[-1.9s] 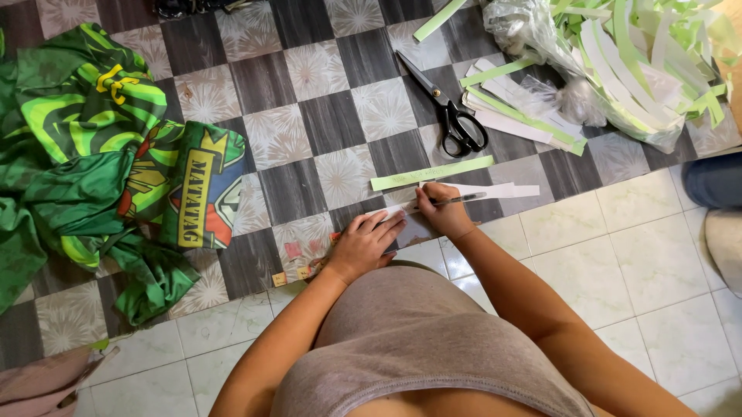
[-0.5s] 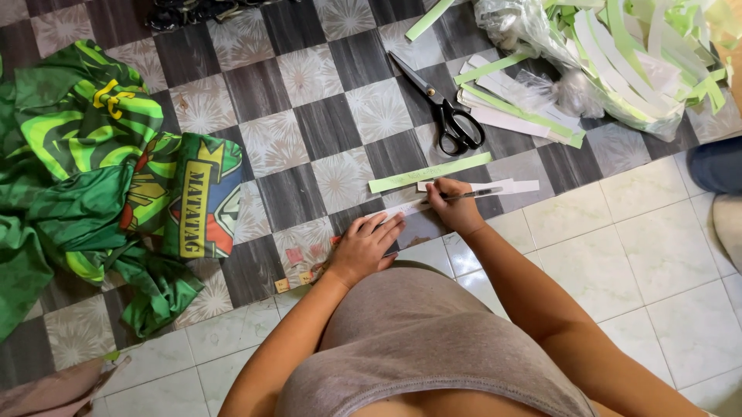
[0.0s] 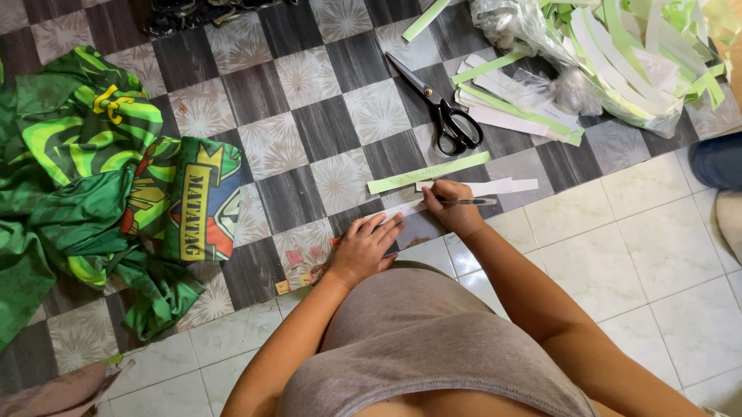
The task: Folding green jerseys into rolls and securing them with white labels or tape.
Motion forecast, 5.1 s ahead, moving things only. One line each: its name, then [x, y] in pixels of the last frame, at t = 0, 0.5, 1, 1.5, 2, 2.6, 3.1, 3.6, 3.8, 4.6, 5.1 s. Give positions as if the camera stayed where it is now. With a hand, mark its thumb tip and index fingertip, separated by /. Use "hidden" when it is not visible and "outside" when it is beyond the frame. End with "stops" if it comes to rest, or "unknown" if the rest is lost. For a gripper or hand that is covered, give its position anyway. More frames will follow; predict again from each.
ballpoint pen: [461, 202] [468, 196] [468, 195] [470, 193] [470, 194] [469, 194] [470, 194] [468, 195] [471, 195] stops

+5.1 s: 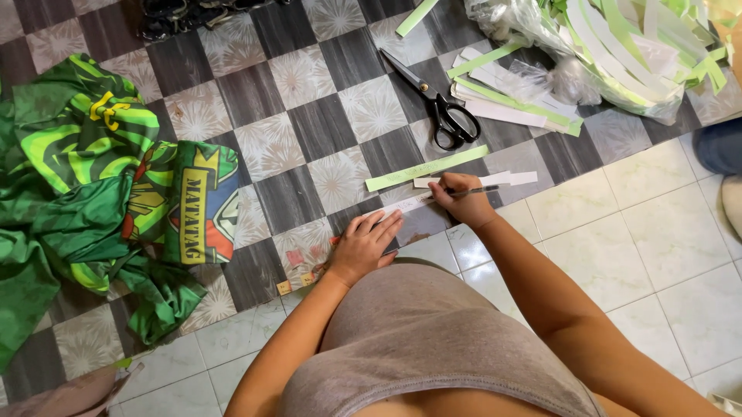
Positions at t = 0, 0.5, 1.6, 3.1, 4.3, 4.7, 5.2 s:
ballpoint pen: [475, 190] [479, 187] [481, 187] [483, 186] [487, 186] [496, 193] [518, 184]
light green paper strip with writing: [427, 168] [427, 168] [427, 168] [427, 168] [427, 168] [427, 168] [466, 146]
plain white paper strip: [482, 180] [482, 180] [482, 180] [482, 180] [482, 180] [482, 180] [509, 145]
right hand: [431, 184]/[445, 195] [439, 179]/[452, 194] [444, 176]/[457, 192] [446, 177]/[460, 193] [453, 172]/[462, 189] [450, 176]/[446, 171] [478, 165]/[474, 152]

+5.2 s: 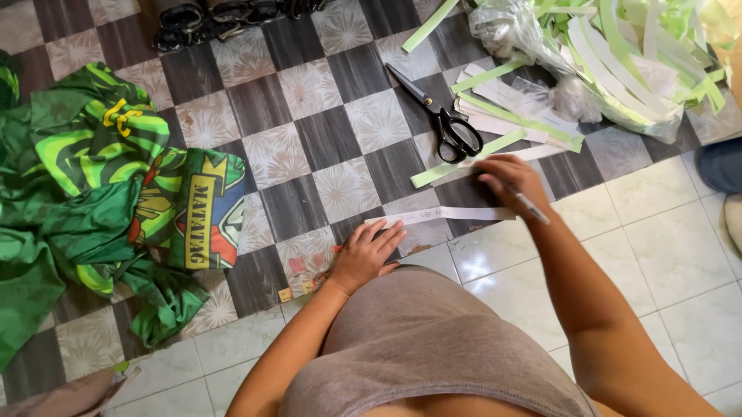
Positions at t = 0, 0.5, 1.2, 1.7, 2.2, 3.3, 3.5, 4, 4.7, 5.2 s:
ballpoint pen: [518, 197] [518, 129] stops
folded green printed jersey: [195, 208] [195, 208] [202, 202] [238, 209] [215, 170] [214, 186] [209, 188] [214, 175] [217, 160] [202, 164]
plain white paper strip: [510, 159] [524, 150] stops
left hand: [396, 263]/[405, 232] [402, 265]/[403, 232] [235, 246]/[200, 217] [198, 190]/[176, 164] [158, 126]/[145, 105] [194, 257]/[201, 234] [208, 283]/[199, 246] [209, 258]/[214, 239] [209, 245]/[203, 215] [196, 242]/[197, 214]
right hand: [480, 178]/[476, 165] [517, 144]/[537, 156] [247, 214]/[199, 199] [268, 238]/[221, 214] [204, 251]/[193, 229] [251, 229]/[237, 213] [248, 248]/[233, 222] [257, 249]/[243, 237] [242, 193]/[252, 193] [229, 224]/[217, 205]

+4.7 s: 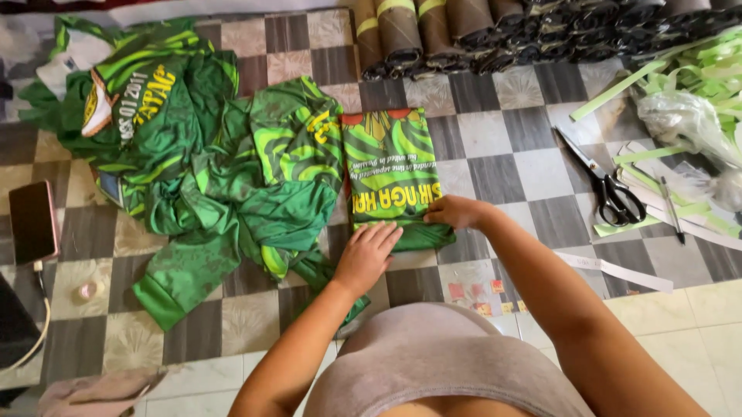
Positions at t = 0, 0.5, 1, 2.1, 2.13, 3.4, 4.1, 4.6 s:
folded green printed jersey: [397, 182] [393, 182] [393, 191] [392, 210] [392, 210] [388, 226] [394, 210] [393, 209]
left hand: [389, 257]/[401, 228] [384, 251]/[393, 226] [366, 215]/[358, 210] [373, 220]/[364, 215] [374, 218]/[362, 213] [389, 230]/[376, 216] [400, 204]/[383, 193] [397, 196]/[399, 178]
right hand: [423, 216]/[424, 217] [426, 241]/[418, 222] [419, 207]/[423, 207] [413, 217]/[417, 213] [413, 214]/[417, 211] [405, 217]/[404, 207] [425, 156]/[423, 153] [435, 191]/[443, 168]

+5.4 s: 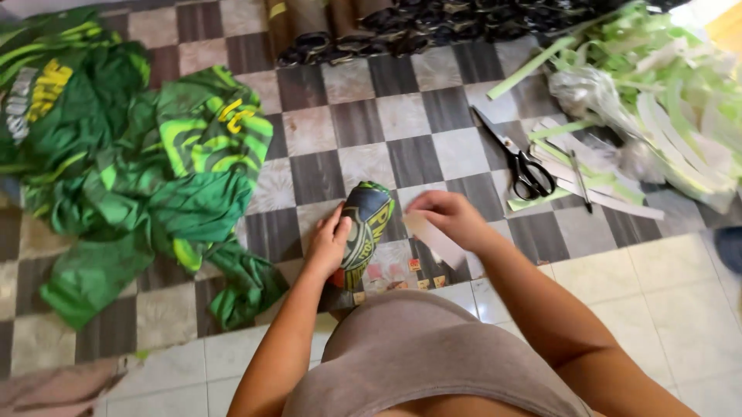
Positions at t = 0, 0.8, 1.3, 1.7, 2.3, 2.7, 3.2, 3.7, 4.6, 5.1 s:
white paper label strip with writing: [434, 237] [368, 233] [389, 237] [380, 234] [365, 230] [351, 226] [345, 232] [347, 227] stops
left hand: [346, 220]/[342, 204] [340, 231]/[347, 238] [347, 228]/[344, 248] [347, 232]/[347, 240] [339, 229]/[340, 243] [332, 227]/[334, 234] [355, 239]/[315, 217] [352, 240]/[320, 219] [351, 240]/[323, 222] [341, 239]/[320, 221]
right hand: [415, 216]/[409, 211] [370, 235]/[373, 228] [394, 241]/[395, 229] [396, 243]/[396, 233] [386, 238]/[386, 217] [387, 229]/[350, 213] [382, 231]/[341, 210] [362, 240]/[369, 225] [371, 233]/[374, 229] [369, 239]/[373, 231]

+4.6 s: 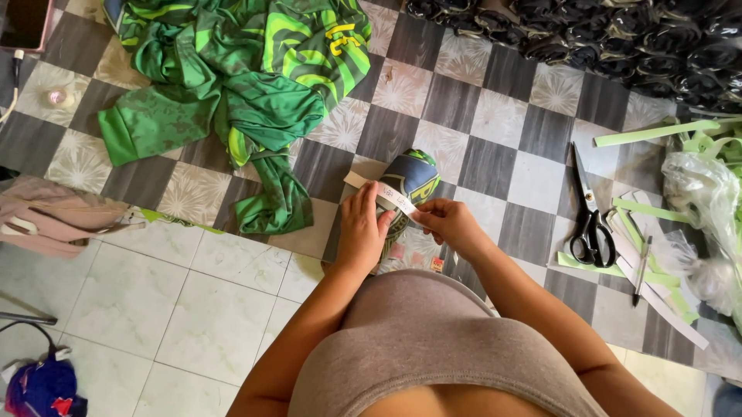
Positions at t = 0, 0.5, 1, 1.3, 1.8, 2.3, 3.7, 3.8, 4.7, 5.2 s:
white paper label strip with writing: [398, 200] [393, 198] [384, 196] [391, 195] [407, 222] [409, 221] [409, 234] [408, 233] [407, 243] [405, 244]
folded green printed jersey: [400, 199] [397, 201] [389, 196] [412, 201] [401, 220] [396, 217] [404, 228] [403, 230] [400, 242] [401, 247]
left hand: [394, 213]/[376, 182] [385, 207]/[372, 180] [374, 203]/[367, 173] [387, 226]/[394, 190] [387, 240]/[405, 233] [406, 245]/[408, 232] [409, 239]/[401, 234] [410, 240]/[401, 230] [401, 262]/[415, 239] [400, 264]/[414, 245]
right hand: [415, 216]/[419, 214] [406, 220]/[413, 215] [400, 212]/[412, 209] [409, 202]/[415, 204] [418, 210]/[401, 196] [413, 247]/[419, 222] [409, 228]/[414, 224] [413, 227]/[418, 223] [411, 231]/[412, 228] [407, 234]/[410, 227]

